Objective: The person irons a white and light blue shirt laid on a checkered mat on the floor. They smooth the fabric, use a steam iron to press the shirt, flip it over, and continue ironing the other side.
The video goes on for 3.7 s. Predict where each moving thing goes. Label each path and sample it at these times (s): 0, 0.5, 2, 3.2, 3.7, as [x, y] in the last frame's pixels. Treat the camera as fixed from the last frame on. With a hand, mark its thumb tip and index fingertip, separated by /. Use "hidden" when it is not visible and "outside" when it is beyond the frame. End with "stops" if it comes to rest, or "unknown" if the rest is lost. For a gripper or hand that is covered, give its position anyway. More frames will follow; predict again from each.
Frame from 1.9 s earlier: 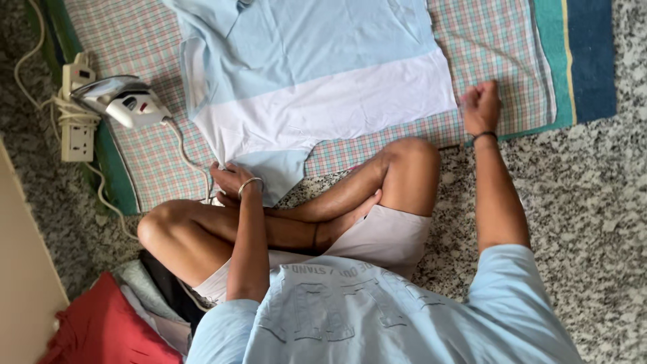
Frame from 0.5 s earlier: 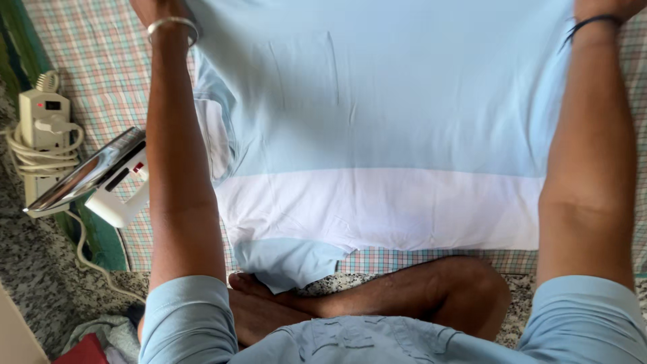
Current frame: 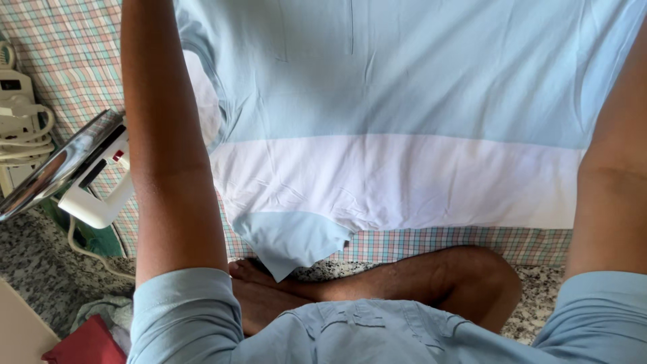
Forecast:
light blue and white T-shirt: [406, 109] [425, 117] [401, 159] [371, 101] [374, 82]

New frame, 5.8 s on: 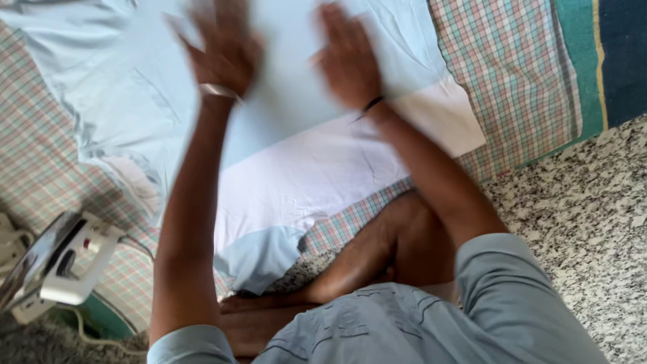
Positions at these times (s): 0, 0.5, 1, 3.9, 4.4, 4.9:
light blue and white T-shirt: [278, 91] [300, 146] [321, 168] [284, 105] [277, 165] [304, 189]
left hand: [260, 32]/outside [416, 219]/[440, 205] [328, 247]/[334, 235] [295, 120]/[284, 86] [373, 223]/[376, 187] [242, 242]/[208, 251]
right hand: [316, 58]/[320, 16] [385, 134]/[389, 101] [471, 156]/[485, 166] [296, 52]/[301, 24] [376, 160]/[387, 118] [406, 173]/[431, 130]

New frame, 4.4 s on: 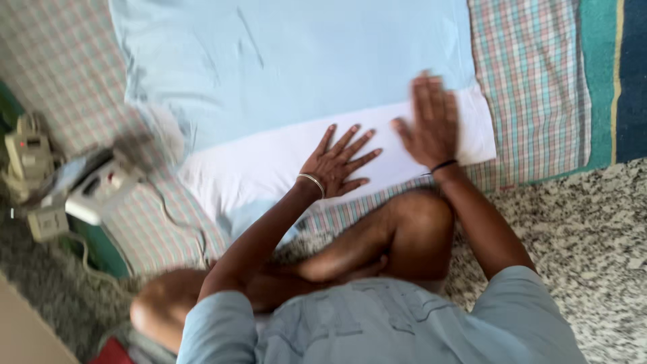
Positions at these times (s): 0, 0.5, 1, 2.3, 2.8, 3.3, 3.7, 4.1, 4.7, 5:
light blue and white T-shirt: [298, 86] [316, 122] [302, 101] [277, 205] [277, 205] [277, 205] [266, 190] [267, 186] [267, 187] [262, 189]
white corded iron: [89, 184] [89, 184] [89, 184] [107, 199] [310, 206] [303, 224] [280, 219] [257, 207] [238, 201] [227, 207]
left hand: [372, 181]/[384, 147] [238, 174]/[203, 173] [247, 113]/[208, 100] [185, 295]/[182, 300] [233, 228]/[225, 219] [208, 177]/[196, 178] [215, 182]/[212, 175] [218, 178]/[215, 175] [213, 175]/[211, 173] [214, 176]/[211, 175]
right hand: [391, 122]/[413, 84] [417, 143]/[452, 107] [412, 143]/[449, 108] [137, 196]/[143, 179] [312, 180]/[325, 163] [304, 203]/[322, 188] [286, 200]/[304, 184] [265, 190]/[280, 173] [245, 184]/[259, 167] [237, 193]/[247, 174]

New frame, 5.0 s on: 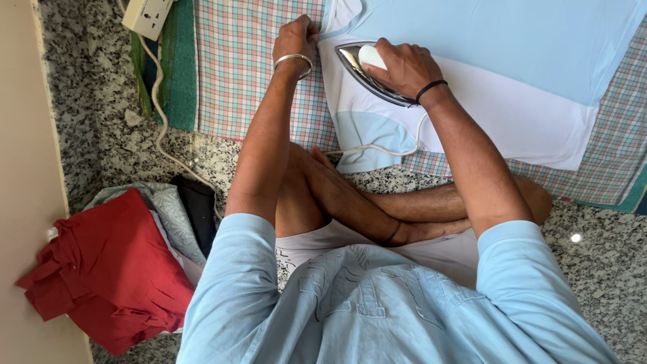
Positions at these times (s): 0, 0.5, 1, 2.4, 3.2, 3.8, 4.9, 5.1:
light blue and white T-shirt: [470, 66] [471, 66] [474, 62] [473, 92] [495, 92] [471, 61] [472, 56] [472, 56]
white corded iron: [378, 71] [364, 89] [357, 97] [405, 113] [441, 128] [351, 94] [332, 67] [330, 69]
left hand: [315, 37]/[312, 34] [315, 38]/[312, 35] [315, 37]/[312, 34] [314, 39]/[308, 37] [389, 176]/[386, 151] [390, 171]/[396, 153] [381, 177]/[394, 152] [379, 177]/[394, 152]
right hand: [365, 66]/[384, 53] [345, 98]/[359, 78] [337, 111]/[347, 90] [385, 113]/[403, 97] [428, 116]/[447, 108] [330, 117]/[340, 89] [307, 80]/[328, 52] [305, 81]/[323, 53]

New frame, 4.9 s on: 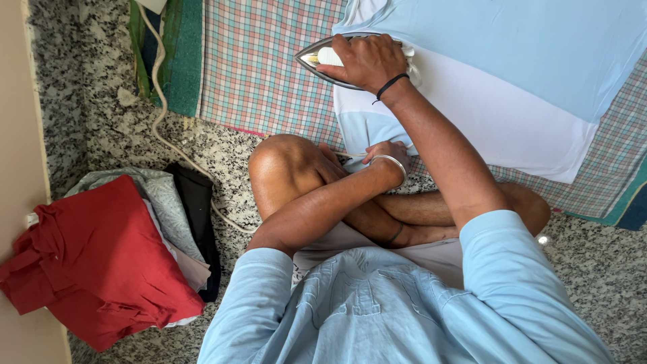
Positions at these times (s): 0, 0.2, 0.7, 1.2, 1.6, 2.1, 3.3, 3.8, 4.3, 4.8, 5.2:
light blue and white T-shirt: [485, 71] [486, 71] [488, 74] [500, 73] [507, 68] [505, 70] [494, 75] [475, 129] stops
white corded iron: [349, 61] [346, 63] [346, 69] [413, 85] [418, 79] [416, 84] [381, 69] [370, 86] [433, 131] [452, 168] [434, 146]
left hand: [379, 181]/[394, 156] [378, 180]/[393, 157] [389, 180]/[397, 160] [390, 177]/[398, 159] [407, 131]/[398, 122] [344, 41]/[345, 30] [333, 29]/[334, 27] [347, 50]/[344, 38] [356, 119]/[353, 116] [375, 151]/[364, 143] [373, 155]/[364, 144]
right hand: [320, 71]/[344, 45] [318, 71]/[340, 45] [317, 76]/[338, 48] [390, 91]/[415, 75] [405, 67]/[431, 62] [400, 70]/[424, 68] [358, 67]/[383, 55] [342, 94]/[360, 77] [419, 123]/[435, 115] [445, 152]/[459, 155] [423, 134]/[437, 128]

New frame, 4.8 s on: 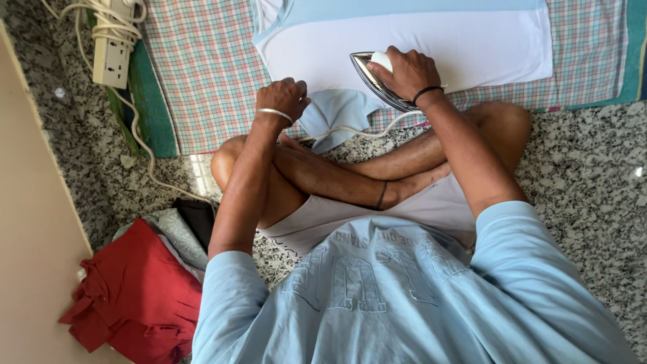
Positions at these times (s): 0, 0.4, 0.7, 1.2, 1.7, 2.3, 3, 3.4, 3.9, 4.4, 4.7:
light blue and white T-shirt: [404, 35] [404, 35] [404, 35] [404, 35] [404, 35] [404, 35] [404, 35] [421, 38] [418, 34] [388, 27] [387, 28]
white corded iron: [390, 77] [362, 66] [403, 64] [465, 38] [483, 45] [517, 65] [517, 80] [506, 81] [496, 81] [472, 76] [453, 82]
left hand: [309, 99]/[299, 97] [310, 103]/[300, 99] [309, 104]/[298, 99] [382, 60]/[375, 24] [393, 113]/[383, 97] [396, 147]/[383, 146] [412, 107]/[418, 102] [403, 108]/[407, 107] [397, 115]/[402, 108] [382, 112]/[386, 105] [379, 110]/[379, 108]
right hand: [370, 65]/[392, 62] [340, 61]/[358, 50] [391, 60]/[396, 48] [481, 6]/[467, 22] [499, 14]/[491, 26] [534, 35]/[523, 64] [507, 79]/[508, 72] [497, 80]/[496, 73] [484, 84]/[486, 69] [446, 72]/[467, 62] [423, 79]/[440, 68]

